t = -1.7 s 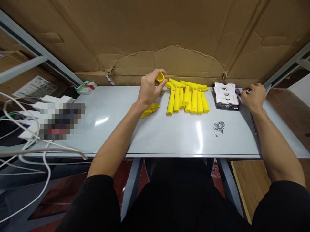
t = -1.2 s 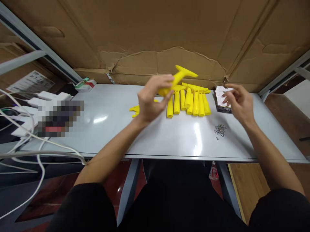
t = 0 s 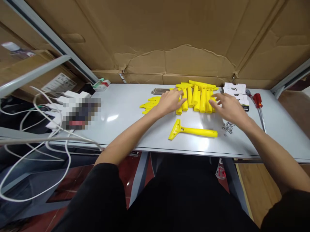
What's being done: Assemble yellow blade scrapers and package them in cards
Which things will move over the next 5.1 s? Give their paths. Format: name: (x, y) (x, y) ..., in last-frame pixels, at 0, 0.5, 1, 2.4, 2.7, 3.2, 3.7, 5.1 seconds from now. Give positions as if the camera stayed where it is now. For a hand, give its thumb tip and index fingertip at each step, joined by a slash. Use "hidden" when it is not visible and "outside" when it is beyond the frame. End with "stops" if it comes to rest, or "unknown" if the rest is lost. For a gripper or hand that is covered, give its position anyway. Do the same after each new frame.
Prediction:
metal scraper blade: hidden hidden hidden hidden hidden hidden (165, 91) (200, 109)
left hand: (185, 99)/(183, 97) (196, 98)/(189, 91) (187, 119)/(189, 115) (163, 92)/(165, 91) (164, 93)/(167, 90) (165, 93)/(165, 92) (163, 88)/(165, 90) (204, 113)/(196, 113)
right hand: (209, 102)/(211, 99) (200, 93)/(214, 84) (208, 118)/(205, 112) (230, 85)/(225, 89) (229, 88)/(226, 91) (226, 93)/(223, 95) (222, 98)/(219, 98) (204, 111)/(202, 112)

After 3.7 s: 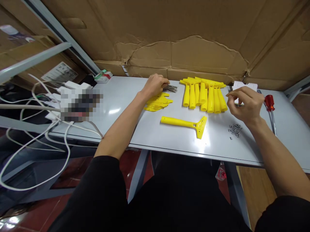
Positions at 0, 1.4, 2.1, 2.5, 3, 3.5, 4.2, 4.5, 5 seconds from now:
yellow scraper handle: (184, 123) (184, 123) (184, 123) (184, 123) (186, 124) (185, 114) (186, 111) stops
metal scraper blade: (169, 87) (207, 109) (200, 109) (200, 109) (219, 100) (206, 110) (201, 107) (201, 108) (202, 104)
left hand: (167, 83)/(169, 86) (211, 114)/(202, 113) (195, 113)/(197, 117) (199, 113)/(196, 119) (200, 132)/(201, 120) (200, 111)/(197, 111) (203, 108)/(200, 110) (202, 108)/(198, 110) (205, 106)/(197, 110)
right hand: (232, 98)/(228, 99) (212, 112)/(210, 112) (205, 121)/(199, 108) (202, 121)/(204, 120) (211, 112)/(216, 114) (206, 116)/(203, 103) (202, 113)/(200, 103) (200, 115)/(197, 114) (203, 113)/(201, 107)

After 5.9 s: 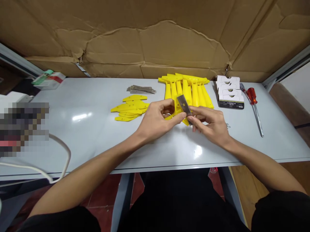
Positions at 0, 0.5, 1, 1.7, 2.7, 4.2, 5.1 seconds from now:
yellow scraper handle: (170, 117) (166, 116) (119, 93) (134, 102) (162, 122) (165, 121) (166, 119)
metal scraper blade: (185, 109) (184, 109) (132, 64) (154, 82) (181, 115) (182, 114) (185, 114)
yellow scraper cover plate: hidden hidden hidden (181, 99) (197, 100) (186, 116) (183, 116)
left hand: (188, 115)/(182, 115) (187, 109)/(182, 109) (139, 63)/(131, 71) (160, 85)/(155, 87) (183, 118)/(176, 120) (181, 126)/(181, 119) (184, 121)/(173, 120)
right hand: (189, 120)/(185, 109) (192, 116)/(185, 108) (137, 114)/(135, 112) (192, 95)/(188, 85) (205, 104)/(207, 97) (186, 119)/(190, 107) (185, 113)/(187, 108)

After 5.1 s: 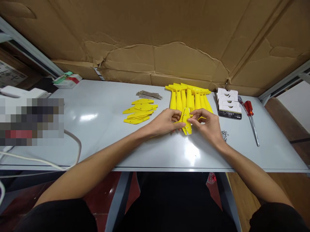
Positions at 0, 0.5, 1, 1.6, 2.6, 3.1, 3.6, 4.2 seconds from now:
yellow scraper handle: (172, 122) (174, 123) (176, 122) (176, 122) (176, 121) (178, 121) (176, 121) (179, 120)
metal scraper blade: (188, 120) (190, 120) (192, 119) (192, 120) (192, 119) (194, 119) (194, 119) (194, 115)
yellow scraper cover plate: (186, 121) (187, 121) (188, 120) (188, 121) (188, 120) (189, 119) (189, 120) (190, 116)
left hand: (187, 126)/(178, 124) (190, 126)/(182, 126) (190, 125)/(179, 127) (190, 124)/(177, 126) (190, 122)/(186, 124) (192, 124)/(191, 119) (190, 122)/(188, 122) (193, 120)/(182, 120)
right hand: (188, 119)/(190, 115) (186, 120)/(189, 119) (188, 121)/(190, 119) (187, 123)/(191, 120) (192, 118)/(191, 119) (194, 120)/(192, 120) (189, 124)/(192, 123) (189, 120)/(190, 120)

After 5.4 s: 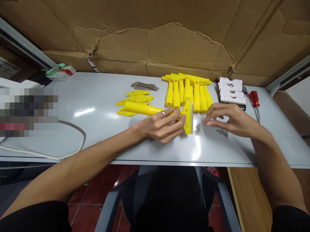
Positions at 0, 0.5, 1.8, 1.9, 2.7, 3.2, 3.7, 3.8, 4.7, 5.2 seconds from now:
yellow scraper handle: (159, 112) (165, 116) (172, 118) (173, 119) (176, 126) (176, 125) (175, 125) (175, 126) (162, 106) (170, 118)
metal scraper blade: (192, 119) (198, 127) (196, 112) (197, 115) (202, 124) (201, 124) (200, 123) (200, 124) (189, 107) (192, 117)
yellow scraper cover plate: (187, 117) (194, 127) (190, 113) (192, 115) (196, 123) (196, 123) (195, 123) (195, 123) (184, 108) (188, 116)
small metal screw: hidden (198, 113) hidden hidden hidden hidden hidden hidden (188, 131) (197, 117)
left hand: (181, 127)/(181, 132) (185, 131)/(188, 134) (192, 118)/(189, 117) (192, 121)/(189, 117) (194, 128)/(189, 115) (194, 129)/(189, 114) (194, 129)/(188, 115) (194, 129)/(188, 115) (186, 116)/(179, 104) (186, 122)/(183, 112)
right hand: (206, 126)/(204, 126) (201, 113)/(198, 110) (201, 111)/(198, 105) (199, 113)/(198, 106) (198, 119)/(196, 115) (197, 121)/(199, 104) (198, 117)/(204, 96) (199, 117)/(205, 96) (191, 131)/(187, 132) (198, 120)/(194, 119)

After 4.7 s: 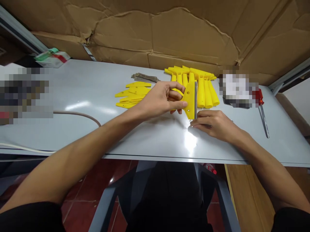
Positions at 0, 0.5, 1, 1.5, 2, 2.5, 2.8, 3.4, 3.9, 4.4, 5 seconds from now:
yellow scraper handle: (167, 97) (175, 111) (178, 120) (179, 119) (179, 119) (180, 118) (178, 116) (173, 113) (172, 113) (168, 111) (166, 112)
metal scraper blade: (196, 100) (199, 110) (204, 121) (206, 119) (205, 120) (207, 120) (204, 116) (200, 113) (198, 111) (193, 111) (193, 112)
yellow scraper cover plate: (190, 100) (194, 110) (200, 119) (201, 118) (200, 118) (202, 118) (199, 115) (196, 109) (194, 110) (188, 109) (188, 111)
small metal screw: (191, 126) (203, 111) hidden hidden hidden hidden hidden hidden hidden hidden hidden
left hand: (193, 109)/(184, 96) (191, 116)/(189, 105) (196, 123)/(197, 114) (198, 122)/(196, 113) (196, 122)/(196, 113) (196, 122)/(197, 112) (194, 118)/(193, 110) (191, 115)/(192, 108) (191, 111)/(191, 106) (189, 111)/(186, 105) (188, 112)/(187, 106)
right hand: (194, 126)/(190, 127) (203, 114)/(199, 113) (204, 108)/(201, 105) (203, 113)/(200, 110) (200, 116)/(198, 113) (200, 113)/(201, 114) (208, 104)/(202, 111) (197, 115)/(197, 109) (212, 104)/(210, 103) (228, 123)/(226, 119) (226, 121)/(226, 119)

